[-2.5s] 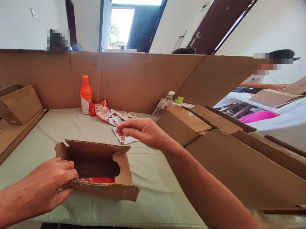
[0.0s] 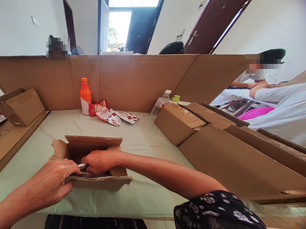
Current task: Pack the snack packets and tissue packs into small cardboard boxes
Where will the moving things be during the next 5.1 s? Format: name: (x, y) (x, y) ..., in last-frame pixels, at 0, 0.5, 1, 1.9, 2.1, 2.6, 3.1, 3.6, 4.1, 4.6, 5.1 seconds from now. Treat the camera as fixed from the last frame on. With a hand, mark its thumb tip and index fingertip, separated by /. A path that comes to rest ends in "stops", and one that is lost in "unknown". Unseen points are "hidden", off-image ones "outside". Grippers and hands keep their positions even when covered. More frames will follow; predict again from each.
small taped cardboard box: (93, 165) (96, 167) (98, 169) (100, 172) (95, 171) (96, 167) (98, 167) (98, 164) (96, 161) (96, 165) (96, 161)
white packet with dark red squares: (83, 168) (94, 166) (94, 166) (94, 166) (94, 166) (94, 166) (94, 166) (94, 166) (94, 166) hidden hidden
white packet with dark red squares: (129, 117) (129, 115) (133, 117) (84, 152) (77, 162) (79, 158) (80, 157) (86, 155) (86, 155) hidden hidden
right hand: (88, 171)/(86, 170) (128, 122)/(126, 116) (137, 120)/(134, 122) (96, 144)/(98, 150) (82, 154)/(86, 159) (88, 155)/(88, 159) (89, 157)/(92, 159) (108, 147)/(102, 149) (107, 147)/(99, 147) (118, 149)/(109, 143) (120, 183)/(108, 160)

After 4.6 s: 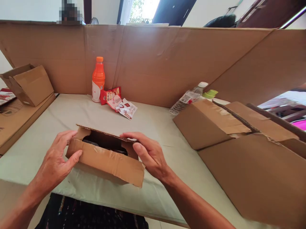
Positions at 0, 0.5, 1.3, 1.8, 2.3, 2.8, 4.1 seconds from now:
small taped cardboard box: (105, 158) (106, 148) (108, 149) (154, 137) (177, 130) (223, 109) (184, 115)
left hand: (78, 149)/(78, 133) (82, 148)/(87, 140) (66, 160)/(74, 146) (95, 154)/(104, 142) (112, 137)/(119, 126) (168, 103)/(175, 99) (78, 139)/(78, 132)
right hand: (133, 144)/(122, 135) (130, 180)/(118, 154) (120, 175)/(115, 151) (148, 171)/(147, 151) (159, 157)/(158, 137) (197, 127)/(207, 119) (101, 153)/(97, 144)

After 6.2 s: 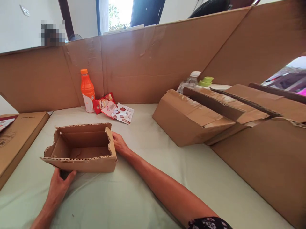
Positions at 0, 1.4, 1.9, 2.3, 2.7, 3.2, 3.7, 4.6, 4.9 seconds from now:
pink peach jelly packet: (110, 109) (110, 109) (110, 109) (108, 111) (114, 101) (149, 157) (114, 212) (107, 216) (98, 204)
red snack packet: (103, 103) hidden (144, 161) stops
small open cardboard box: (82, 149) (91, 149) (90, 149) (89, 150) (89, 148) (91, 151) stops
left hand: (73, 168)/(67, 165) (68, 174)/(69, 168) (68, 173)/(68, 171) (69, 172)/(69, 172) (68, 172)/(68, 169) (77, 204)/(71, 184) (108, 224)/(109, 194) (95, 215)/(96, 200) (85, 212)/(85, 202)

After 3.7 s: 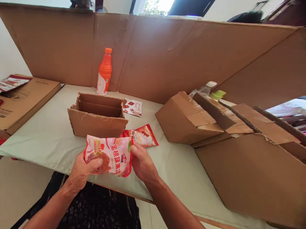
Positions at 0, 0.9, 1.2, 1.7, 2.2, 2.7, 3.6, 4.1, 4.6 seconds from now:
pink peach jelly packet: (109, 155) (103, 157) (99, 148) (104, 159) (103, 154) (102, 154) (92, 150) (96, 157) (104, 165)
left hand: (104, 159)/(105, 149) (94, 156)/(94, 151) (87, 152)/(86, 149) (95, 179)/(102, 162) (99, 169)/(104, 156) (98, 169)/(102, 154) (86, 163)/(90, 151) (92, 162)/(91, 155) (100, 165)/(101, 159)
right hand: (128, 145)/(121, 144) (112, 152)/(111, 159) (116, 154)/(107, 146) (112, 149)/(109, 144) (112, 145)/(110, 140) (111, 141)/(109, 139) (105, 141)/(104, 139) (103, 151)/(99, 137) (107, 167)/(106, 163)

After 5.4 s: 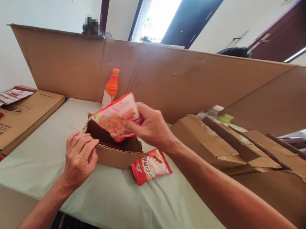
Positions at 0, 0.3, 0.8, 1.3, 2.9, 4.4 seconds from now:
white packet with dark red squares: (142, 125) (142, 125) (142, 125) (142, 125) (159, 119) (214, 114)
pink peach jelly packet: (116, 118) (102, 138) (98, 136) (103, 140) (117, 146) (117, 146)
small open cardboard box: (114, 148) (115, 140) (114, 139) (116, 139) (112, 138) (112, 138)
left hand: (91, 145)/(99, 142) (92, 146)/(100, 145) (92, 146)/(99, 147) (94, 146)/(101, 146) (81, 172)/(90, 172) (98, 151)/(103, 140)
right hand: (122, 121)/(126, 119) (109, 139)/(110, 141) (108, 139)/(107, 141) (114, 143)/(107, 148) (173, 125)/(166, 126) (182, 142)/(176, 152)

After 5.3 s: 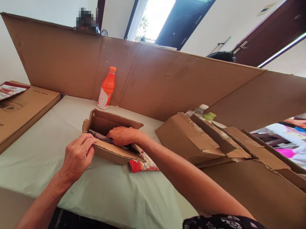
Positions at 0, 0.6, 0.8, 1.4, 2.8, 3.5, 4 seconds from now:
white packet with dark red squares: (100, 136) (112, 137) (112, 137) (112, 137) hidden hidden hidden
red snack packet: (143, 164) (149, 156) (148, 152) (227, 111) (112, 136) (103, 135) (105, 137)
left hand: (89, 144)/(97, 142) (92, 145)/(99, 141) (93, 145)/(101, 142) (92, 151)/(100, 147) (91, 153)/(101, 146) (91, 152)/(101, 149) (90, 152)/(100, 149)
right hand: (117, 141)/(112, 143) (159, 170)/(141, 152) (152, 162)/(140, 146) (180, 133)/(178, 129) (120, 133)/(115, 133) (111, 136)/(105, 131) (109, 135)/(101, 131)

